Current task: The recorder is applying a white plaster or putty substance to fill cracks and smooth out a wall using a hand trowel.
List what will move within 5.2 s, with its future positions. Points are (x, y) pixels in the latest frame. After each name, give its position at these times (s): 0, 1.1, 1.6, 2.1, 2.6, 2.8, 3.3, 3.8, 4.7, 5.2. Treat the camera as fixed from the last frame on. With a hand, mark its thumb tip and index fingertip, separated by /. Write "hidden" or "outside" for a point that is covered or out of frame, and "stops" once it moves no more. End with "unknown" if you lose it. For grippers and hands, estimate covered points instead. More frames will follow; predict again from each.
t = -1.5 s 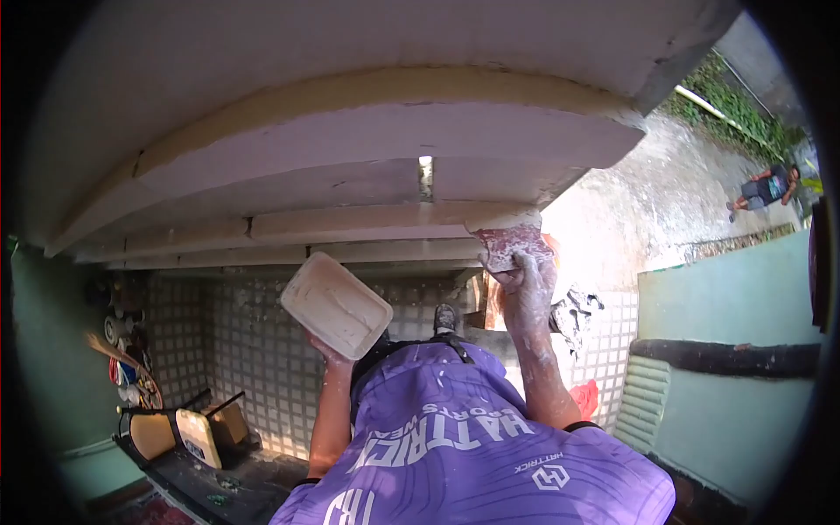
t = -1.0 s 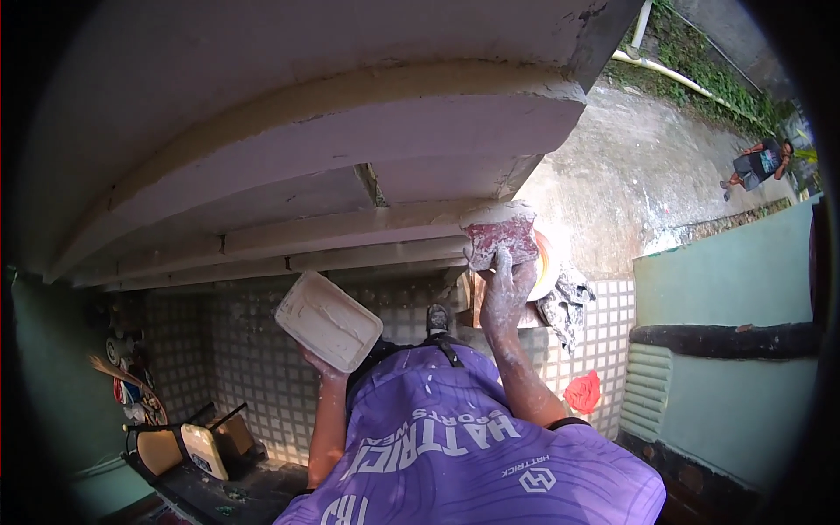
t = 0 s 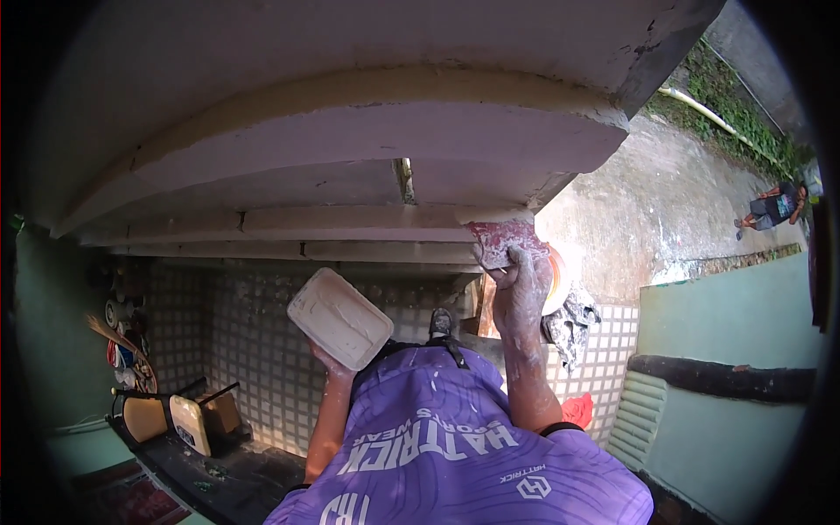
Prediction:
white rectangular plastic putty tub: hidden (350, 309) (340, 315) (335, 305) (335, 299) (330, 310) (314, 337) (288, 365) (282, 376) (295, 355)
red plaster-stained putty scraper: (501, 239) (525, 218) (526, 213) (529, 212) (362, 303) (316, 319) (288, 364) (259, 379) (368, 324) (487, 269)
right hand: (512, 252)/(512, 236) (517, 250)/(534, 220) (496, 240)/(526, 210) (493, 238)/(519, 210) (372, 300)/(372, 262) (325, 317)/(307, 291) (303, 361)/(276, 350) (264, 374)/(251, 361) (385, 326)/(387, 303) (496, 279)/(541, 244)

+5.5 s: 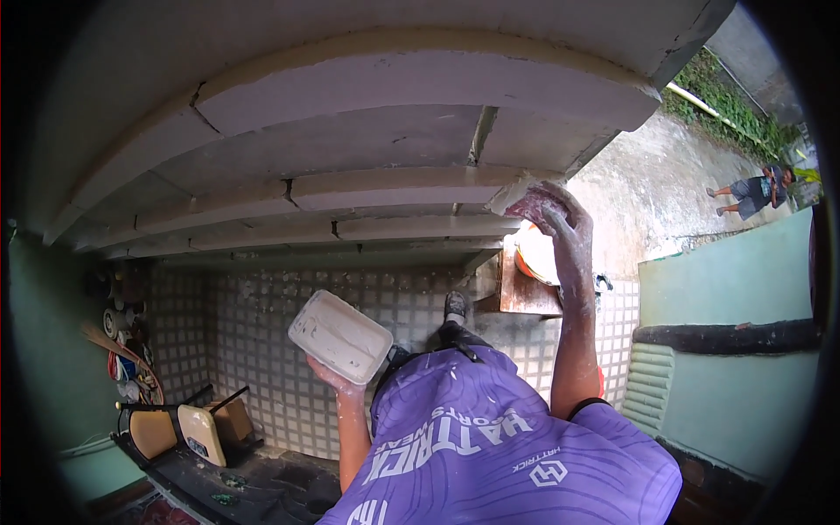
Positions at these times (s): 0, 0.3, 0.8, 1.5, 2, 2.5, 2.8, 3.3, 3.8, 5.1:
white rectangular plastic putty tub: (340, 337) (339, 336) (349, 329) (349, 329) (351, 326) stops
red plaster-stained putty scraper: (528, 203) (528, 203) (510, 202) (500, 193) (514, 191) (492, 189) (467, 191) (528, 192) (510, 189) (484, 187)
left hand: (301, 353)/(319, 318) (302, 354)/(319, 321) (310, 345)/(326, 314) (311, 345)/(326, 317) (314, 339)/(330, 312) stops
right hand: (540, 209)/(545, 185) (531, 242)/(543, 180) (520, 213)/(523, 185) (508, 205)/(511, 181) (530, 204)/(532, 179) (510, 202)/(512, 176) (489, 201)/(490, 175) (538, 204)/(541, 182) (530, 204)/(531, 179) (500, 197)/(505, 175)

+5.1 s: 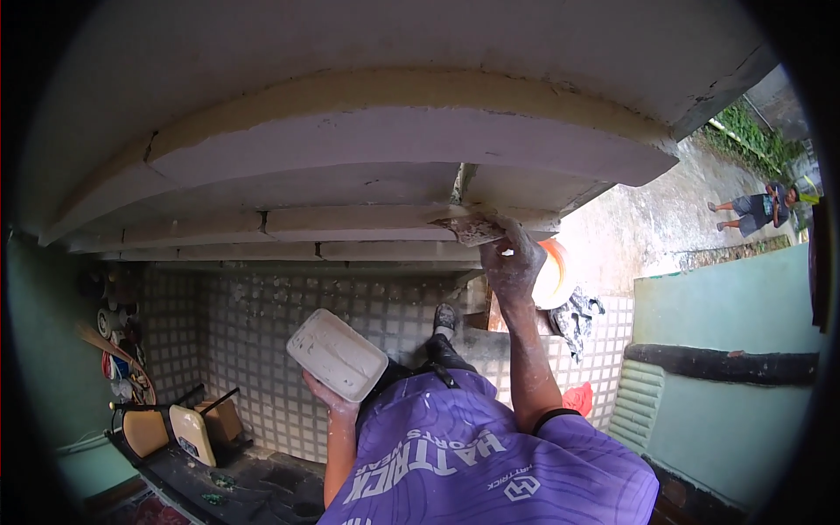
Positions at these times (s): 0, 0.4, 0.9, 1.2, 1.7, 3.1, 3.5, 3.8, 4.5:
red plaster-stained putty scraper: (470, 227) (488, 209) (523, 209) (488, 203) (500, 221) (519, 219) (504, 207) (509, 199) (512, 222)
right hand: (487, 238)/(493, 216) (496, 215)/(503, 206) (537, 217)/(548, 209) (496, 208)/(509, 201) (524, 228)/(525, 210) (542, 226)/(545, 211) (532, 213)/(532, 204) (536, 211)/(537, 202) (544, 231)/(543, 219)

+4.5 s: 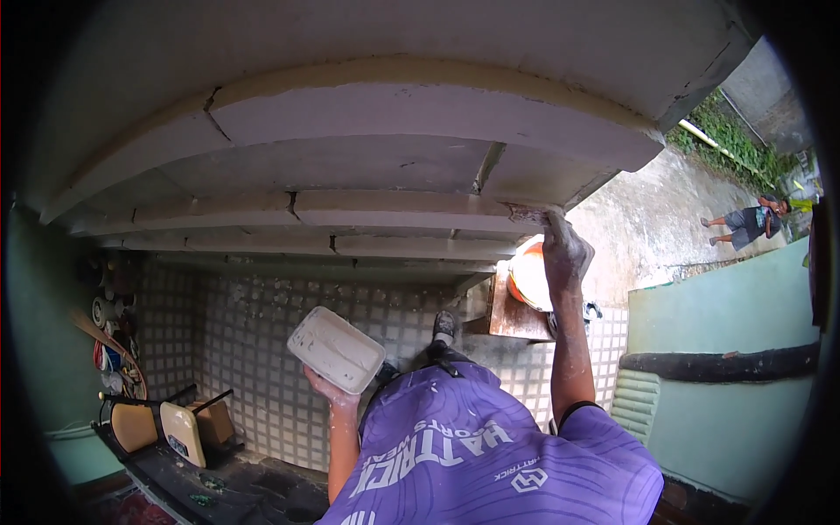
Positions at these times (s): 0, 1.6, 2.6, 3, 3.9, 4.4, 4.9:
white rectangular plastic putty tub: (336, 350) (324, 366) (328, 360) (330, 356) (344, 354) (339, 353) (333, 357)
red plaster-stained putty scraper: (522, 213) (548, 180) (535, 193) (531, 199) (547, 233) (528, 224) (573, 232)
left hand: (300, 362)/(315, 333) (289, 378)/(302, 348) (294, 372)/(307, 342) (296, 369)/(309, 339) (307, 366)/(322, 334) (305, 364)/(318, 336) (301, 368)/(313, 339)
right hand: (551, 222)/(550, 210) (570, 195)/(571, 181) (549, 199)/(556, 195) (550, 205)/(555, 200) (605, 272)/(554, 223) (544, 233)/(549, 222) (590, 241)/(585, 247)

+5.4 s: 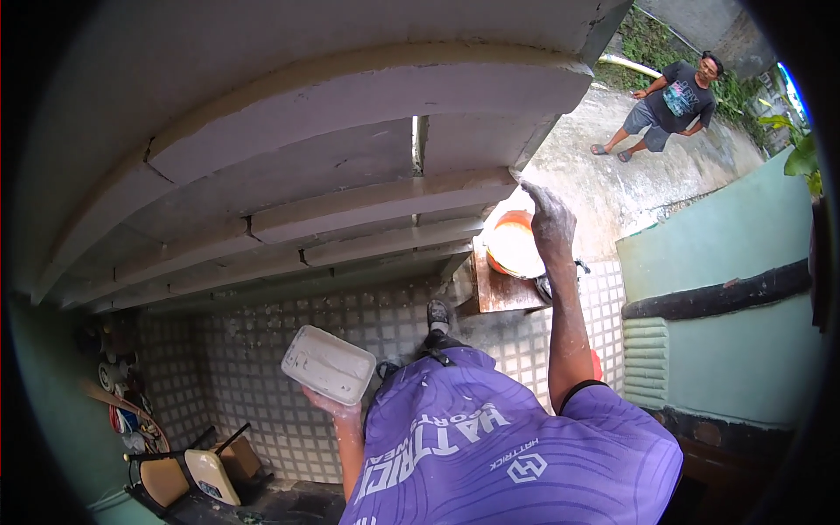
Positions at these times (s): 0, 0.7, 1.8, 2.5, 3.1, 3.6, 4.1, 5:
white rectangular plastic putty tub: (328, 365) (333, 364) (343, 359) (341, 356) (337, 316) (332, 308) (344, 303) (346, 304)
red plaster-stained putty scraper: (522, 184) (510, 191) (482, 189) (509, 180) (487, 181) (340, 300) (341, 307) (331, 308)
left hand: (298, 381)/(306, 351) (301, 382)/(310, 349) (309, 376)/(320, 343) (371, 378)/(311, 368) (299, 337)/(315, 306) (294, 331)/(313, 302) (307, 325)/(323, 296) (308, 325)/(326, 299)
right hand: (541, 200)/(528, 185) (525, 193)/(521, 191) (492, 191)/(488, 182) (512, 180)/(506, 183) (497, 191)/(490, 186) (344, 296)/(337, 288) (350, 292)/(336, 280) (337, 306)/(326, 297)

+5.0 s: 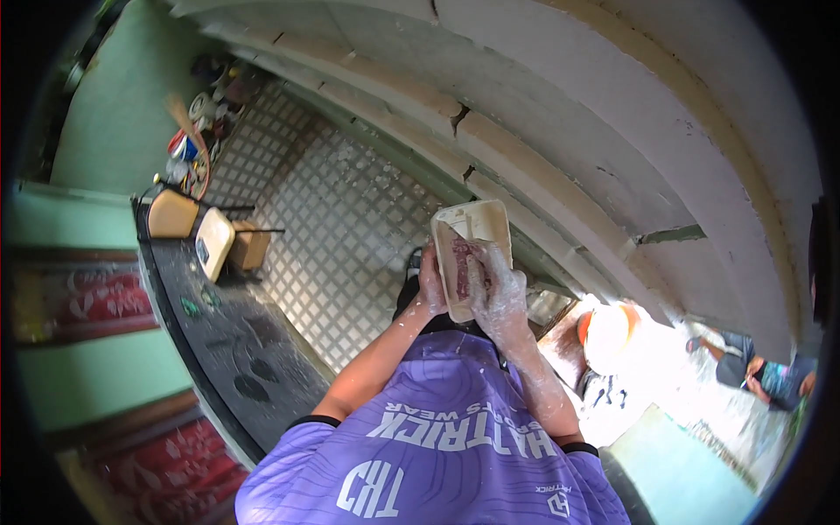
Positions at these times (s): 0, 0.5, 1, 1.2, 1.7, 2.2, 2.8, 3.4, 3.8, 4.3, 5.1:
white rectangular plastic putty tub: (472, 259) (433, 240) (421, 224) (398, 215) (377, 184) hidden hidden hidden hidden hidden hidden
red plaster-stained putty scraper: (467, 264) (423, 227) (430, 224) (492, 230) (544, 228) (587, 252) (596, 179) (628, 244) (604, 229) (647, 249) (593, 183)
left hand: (426, 242)/(460, 237) (396, 215)/(436, 215) (388, 188)/(425, 198) (370, 187)/(402, 192) (348, 157)/(384, 159) unknown
right hand: (474, 266)/(473, 251) (434, 230)/(441, 224) (449, 232)/(460, 222) (501, 247)/(516, 233) (539, 249)/(562, 246) (572, 260)/(597, 264) (575, 201)/(616, 188) (604, 234)/(636, 237) (575, 229)/(609, 220) (604, 245)/(640, 240) (593, 208)/(624, 198)

